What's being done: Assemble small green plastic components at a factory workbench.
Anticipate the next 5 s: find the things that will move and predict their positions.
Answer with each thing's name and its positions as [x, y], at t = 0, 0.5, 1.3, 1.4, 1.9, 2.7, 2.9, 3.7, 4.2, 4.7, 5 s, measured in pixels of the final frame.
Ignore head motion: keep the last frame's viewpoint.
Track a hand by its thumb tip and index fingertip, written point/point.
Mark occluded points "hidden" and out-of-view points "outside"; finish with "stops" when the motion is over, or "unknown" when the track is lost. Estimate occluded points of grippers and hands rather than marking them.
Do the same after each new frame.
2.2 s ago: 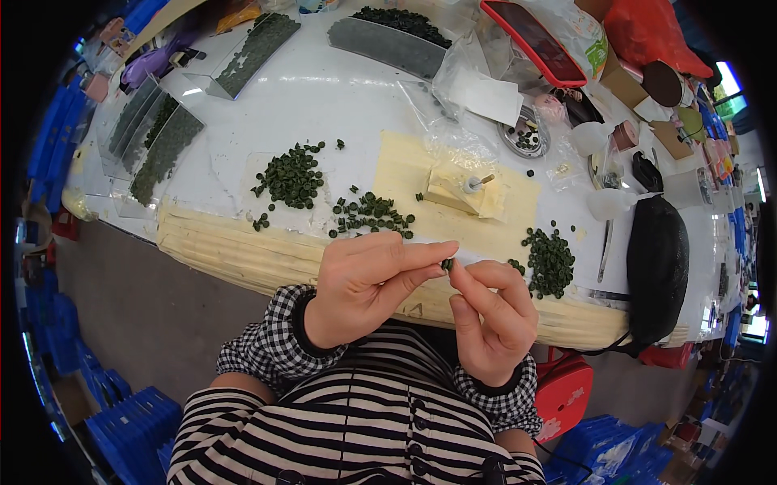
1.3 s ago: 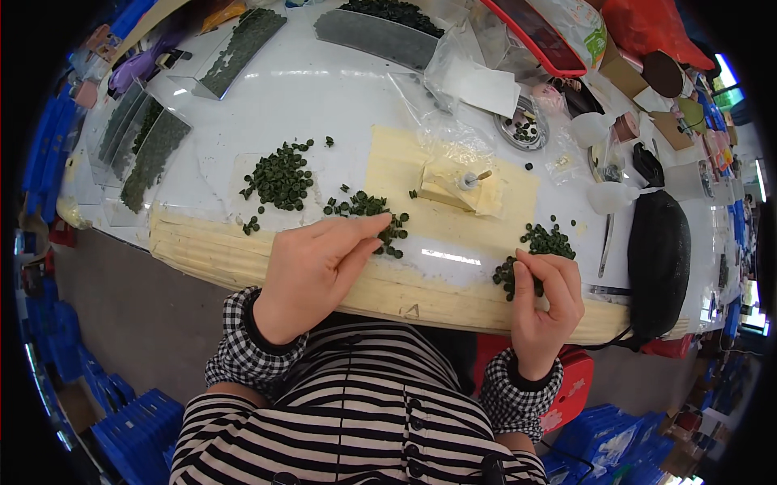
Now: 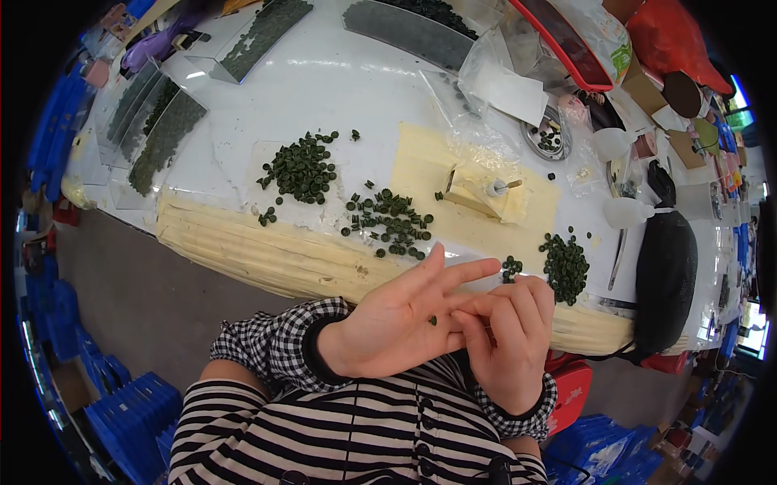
small green plastic disc: [432, 320] [378, 262] [279, 149] [285, 148] [306, 154] [302, 207] hidden hidden hidden hidden hidden
left hand: [441, 253]/[499, 275] [470, 321]/[493, 320] [261, 154]/[283, 127] [262, 151]/[288, 126] [280, 152]/[310, 134] [308, 164]/[325, 158] [315, 167]/[333, 159] [329, 181]/[347, 175] [401, 247]/[413, 221] [402, 231]/[423, 235] [407, 229]/[425, 238]
right hand: [463, 312]/[474, 306] [481, 327]/[504, 324] [462, 252]/[468, 237] [435, 260]/[437, 246] [417, 261]/[410, 244] [408, 249]/[406, 237] [411, 257]/[408, 239] [406, 241]/[411, 230] [425, 246]/[433, 236] [438, 265]/[433, 241] [444, 267]/[437, 240]

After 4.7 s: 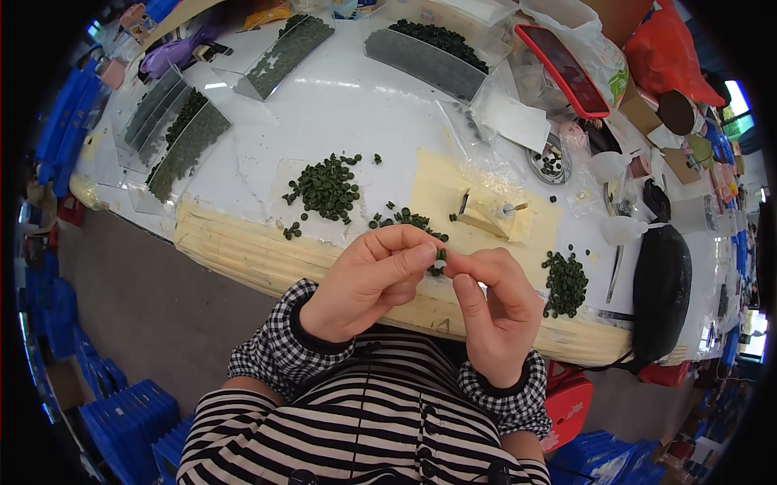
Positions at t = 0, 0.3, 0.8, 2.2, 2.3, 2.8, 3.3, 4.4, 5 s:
small green plastic component: [441, 255] [445, 254] [446, 254] [446, 257] [449, 257] [449, 257] [448, 258] [454, 268] [450, 269]
left hand: [423, 248]/[440, 252] [427, 246]/[442, 254] [428, 245]/[444, 251] [432, 252]/[450, 247] [433, 253]/[452, 248] [432, 253]/[448, 251] [430, 261]/[449, 245] [438, 273]/[449, 250] [437, 270]/[443, 255]

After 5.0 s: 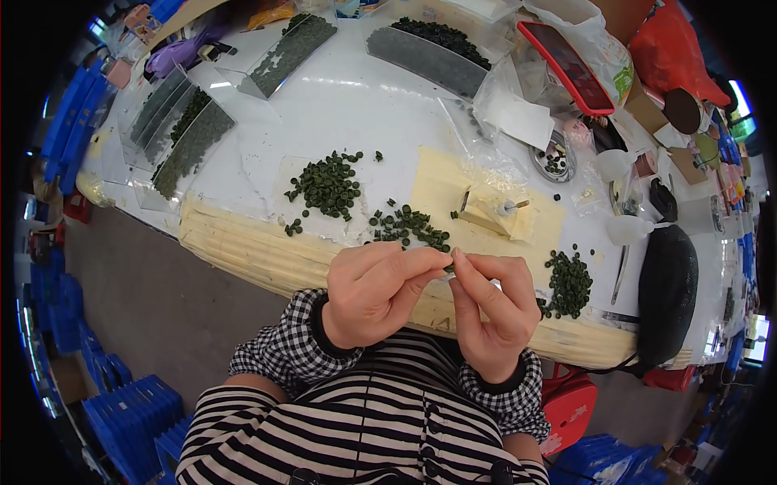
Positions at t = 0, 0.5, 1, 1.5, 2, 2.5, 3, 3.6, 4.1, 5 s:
thin wooden glue applicator stick: [520, 205] [520, 205] [520, 205] [520, 205] [520, 205] [520, 205] [520, 205] [520, 205] [516, 203] [503, 234]
small green plastic component: [449, 267] [397, 241] [348, 218] hidden hidden hidden hidden hidden hidden hidden
small green plastic base piece: hidden hidden hidden hidden hidden [477, 243] [492, 265] [494, 284] [465, 225] [475, 244]
left hand: [436, 268]/[442, 252] [404, 238]/[409, 222] [341, 184]/[358, 168] [373, 200]/[425, 201] [456, 236]/[477, 230] [461, 219]/[487, 243] [481, 276]/[494, 250] [478, 289]/[494, 268] [458, 232]/[466, 218] [463, 253]/[476, 231]

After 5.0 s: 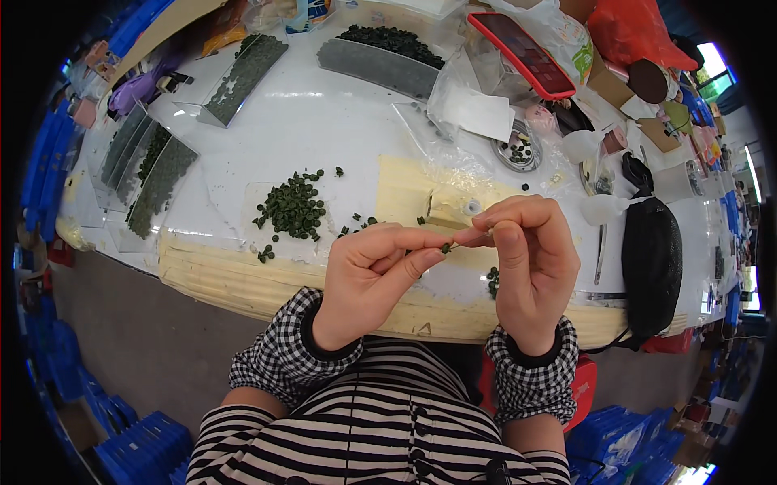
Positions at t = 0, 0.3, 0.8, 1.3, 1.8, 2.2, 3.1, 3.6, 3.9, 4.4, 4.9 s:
thin wooden glue applicator stick: [469, 238] [492, 199] [480, 196] stops
small green plastic base piece: [446, 247] [444, 244] [440, 248] [444, 252] [445, 254] [444, 256] [452, 257] [450, 257] [448, 258] [456, 256] [458, 265]
small green plastic cap: hidden hidden hidden hidden [472, 274] [468, 266] [458, 256] [455, 257] [452, 258] [458, 256] [459, 265]
left hand: [435, 259]/[445, 235] [433, 252]/[442, 233] [432, 254]/[439, 234] [436, 259]/[442, 239] [435, 265]/[440, 242] [436, 266]/[442, 246] [440, 265]/[444, 250] [440, 262]/[444, 255] [439, 266]/[442, 251] [437, 263]/[447, 242] [441, 272]/[453, 249]
right hand: [500, 222]/[495, 219] [506, 193]/[516, 192] [514, 273]/[519, 266] [499, 275]/[507, 275] [460, 283]/[477, 262] [465, 280]/[472, 261] [454, 272]/[459, 256] [451, 275]/[458, 254] [451, 275]/[454, 255] [457, 280]/[461, 254] [456, 289]/[459, 262]

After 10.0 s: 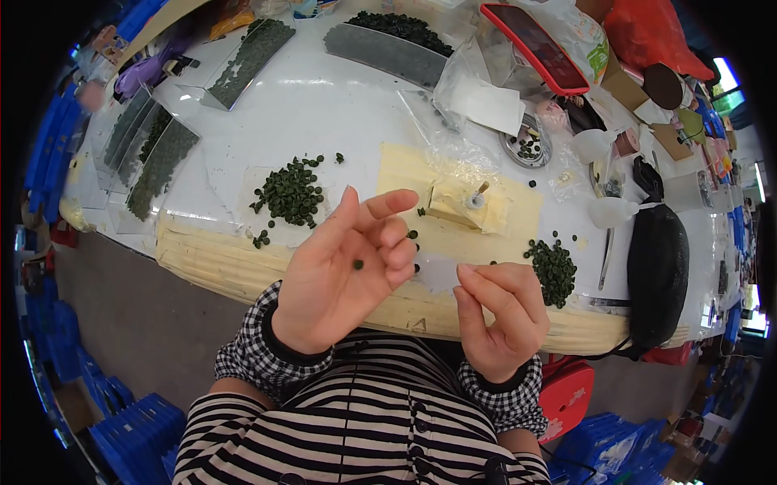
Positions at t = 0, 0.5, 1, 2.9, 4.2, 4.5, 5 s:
thin wooden glue applicator stick: [482, 189] [482, 189] [482, 189] [461, 231] [485, 192] stops
small green plastic base piece: [357, 264] [407, 266] [454, 267] hidden [433, 243] [449, 263] [455, 265]
small green plastic cap: hidden hidden hidden hidden hidden [477, 268] [463, 262]
left hand: [343, 188]/[414, 193] [386, 209]/[464, 224] [431, 268]/[458, 254] unknown
right hand: [454, 286]/[463, 266] [422, 298]/[422, 286] [465, 285]/[463, 270] [485, 217]/[483, 214] [499, 276]/[503, 263] [480, 276]/[489, 266] [462, 272]/[469, 262]

